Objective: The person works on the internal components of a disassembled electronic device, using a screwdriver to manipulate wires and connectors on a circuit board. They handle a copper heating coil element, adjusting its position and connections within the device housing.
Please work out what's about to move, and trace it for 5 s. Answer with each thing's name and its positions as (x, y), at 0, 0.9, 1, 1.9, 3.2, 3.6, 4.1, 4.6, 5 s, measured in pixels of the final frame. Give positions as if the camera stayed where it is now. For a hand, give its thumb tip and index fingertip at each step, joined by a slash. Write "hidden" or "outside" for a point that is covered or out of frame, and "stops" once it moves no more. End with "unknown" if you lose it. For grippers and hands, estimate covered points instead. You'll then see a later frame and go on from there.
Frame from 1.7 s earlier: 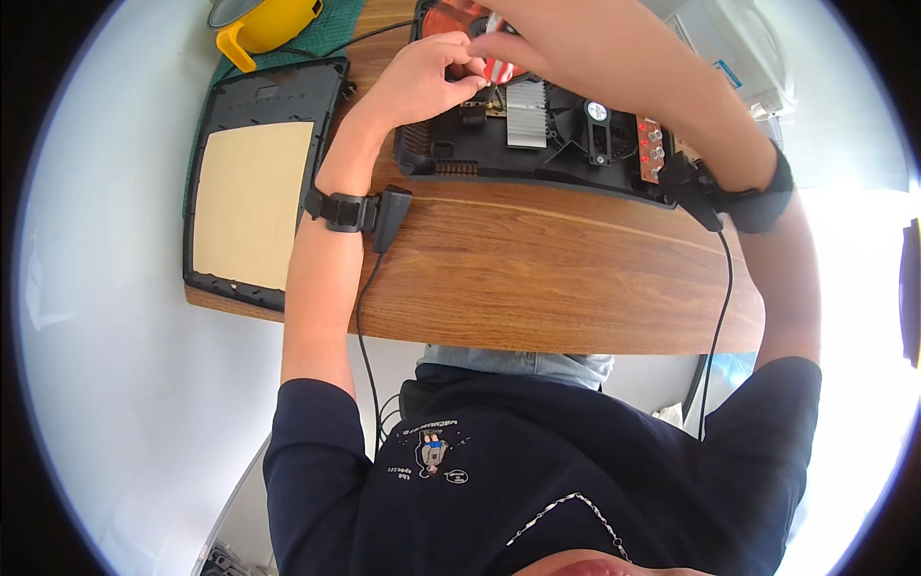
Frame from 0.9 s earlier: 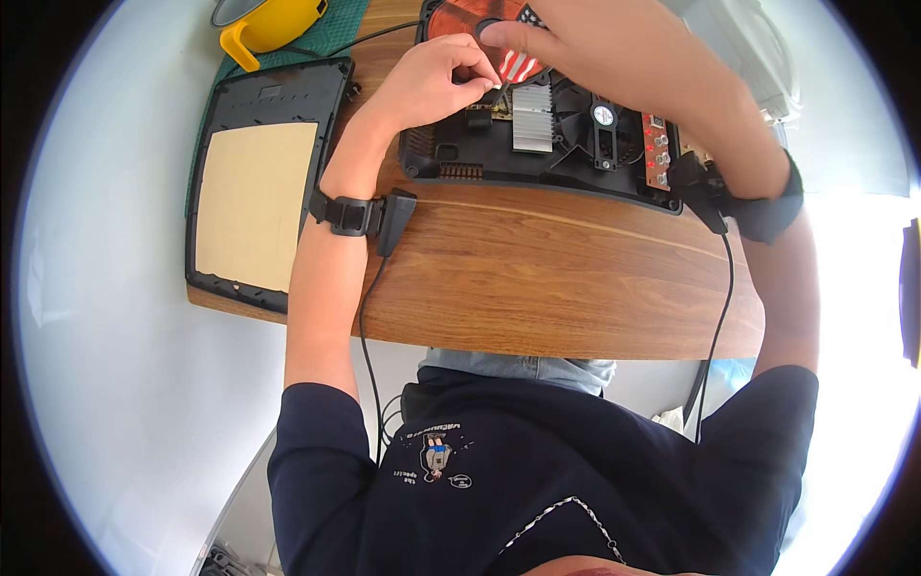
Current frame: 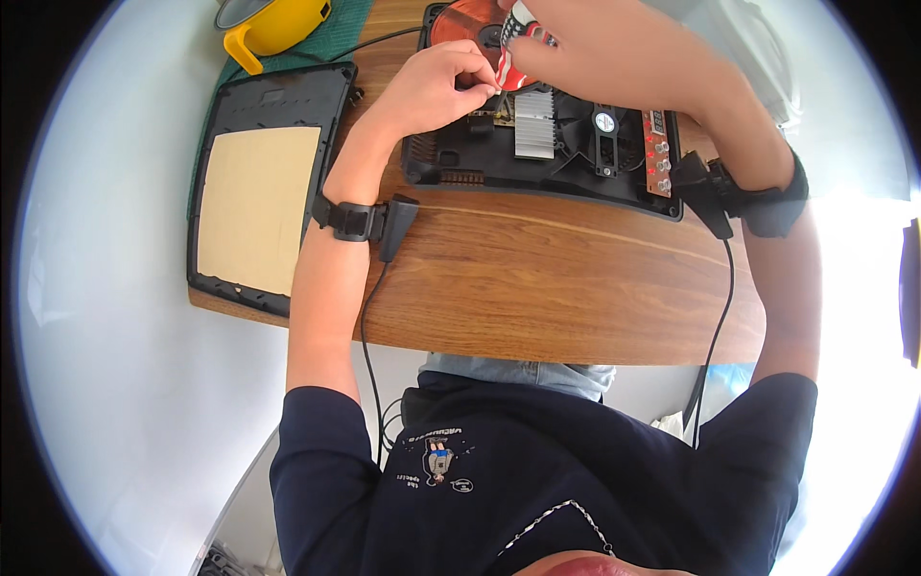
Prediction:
red and white flag-patterned screwdriver: (509, 69) (514, 72) (511, 73) (512, 69) (748, 85) (773, 113) (778, 117) (747, 71) (732, 75)
small brass screw: hidden hidden hidden hidden (699, 175) (699, 175) (698, 142) (691, 87) (669, 8)
left hand: (488, 91)/(488, 88) (486, 92)/(486, 90) (486, 92)/(486, 91) (486, 92)/(484, 91) (642, 126)/(641, 120) (687, 169)/(684, 158) (685, 166)/(682, 166) (701, 121)/(699, 112) (643, 17)/outside
right hand: (490, 23)/outside (508, 39)/(521, 13) (504, 39)/(517, 13) (531, 38)/(541, 23) (787, 100)/(767, 85) (797, 106)/(781, 95) (798, 107)/(787, 99) (795, 108)/(781, 95) (799, 122)/(786, 95)

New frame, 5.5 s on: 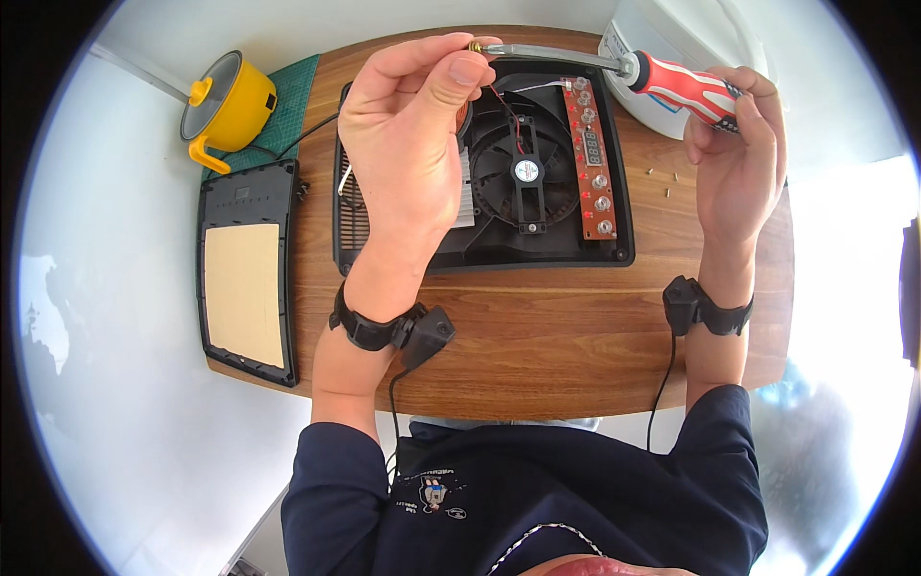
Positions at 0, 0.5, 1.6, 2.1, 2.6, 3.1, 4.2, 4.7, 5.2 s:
red and white flag-patterned screwdriver: (645, 73) (633, 77) (592, 77) (598, 76) (573, 90) (562, 95) (484, 120) (437, 136) (427, 139)
small brass screw: (475, 48) (476, 56) (464, 48) (474, 43) (452, 74) (440, 86) (390, 178) (369, 200) (368, 203)
white-sleeved coil lead wire: (344, 179) (344, 179) (344, 179) (344, 179) (350, 169) (350, 163) (383, 173) (372, 180) (369, 183)
left hand: (467, 67)/(452, 40) (476, 73)/(457, 45) (484, 69)/(463, 35) (365, 120)/(353, 117) (355, 184)/(340, 169) (349, 172)/(345, 167) (363, 181)/(358, 179) stops
right hand: (746, 99)/(722, 68) (729, 93)/(706, 68) (668, 88)/(640, 84) (667, 85)/(639, 85) (647, 92)/(618, 91) (637, 93)/(609, 97) (521, 76)/(528, 63) (449, 99)/(459, 67) (431, 105)/(442, 72)

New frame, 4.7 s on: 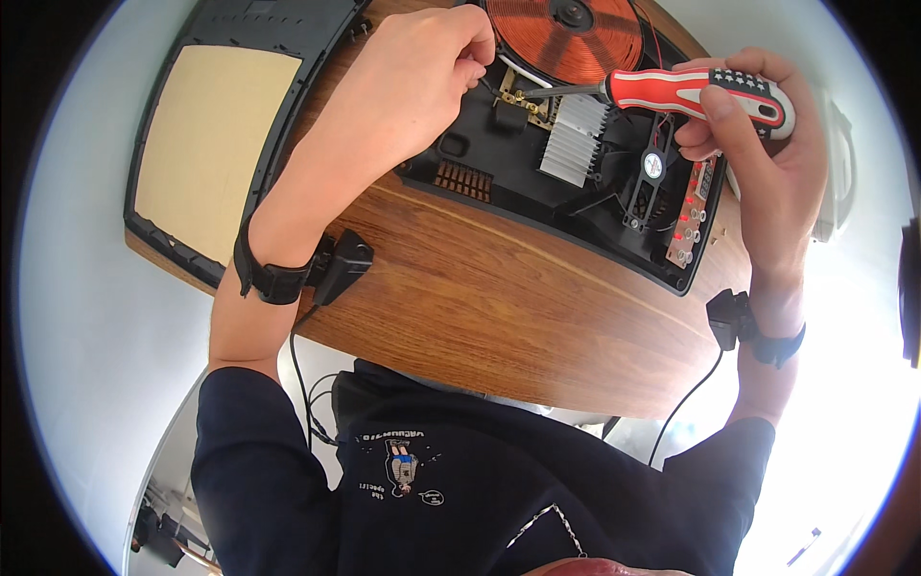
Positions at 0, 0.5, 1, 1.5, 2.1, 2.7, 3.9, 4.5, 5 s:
red and white flag-patterned screwdriver: (645, 89) (629, 82) (622, 79) (599, 72) (552, 26) (559, 61) (549, 97) (596, 81) (588, 76)
small brass screw: (520, 95) (513, 96) (511, 99) (497, 100) hidden hidden hidden hidden hidden
right hand: (714, 87)/(718, 60) (690, 72)/(699, 46) (679, 68)/(687, 42) (640, 66)/(639, 10) (551, 19)/outside (558, 44)/outside (552, 44)/outside (611, 84)/(625, 14) (607, 27)/outside

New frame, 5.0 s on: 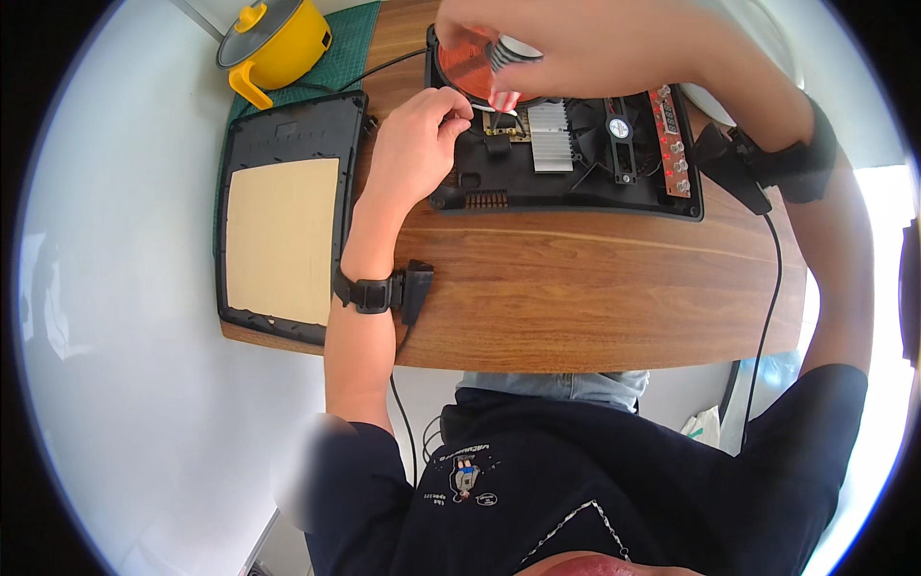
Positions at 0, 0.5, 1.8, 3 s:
red and white flag-patterned screwdriver: (504, 95) (499, 92) (488, 92) (477, 99)
right hand: (491, 63)/(493, 39) (494, 62)/(510, 37) (471, 63)/(502, 43) (470, 27)/(493, 34)

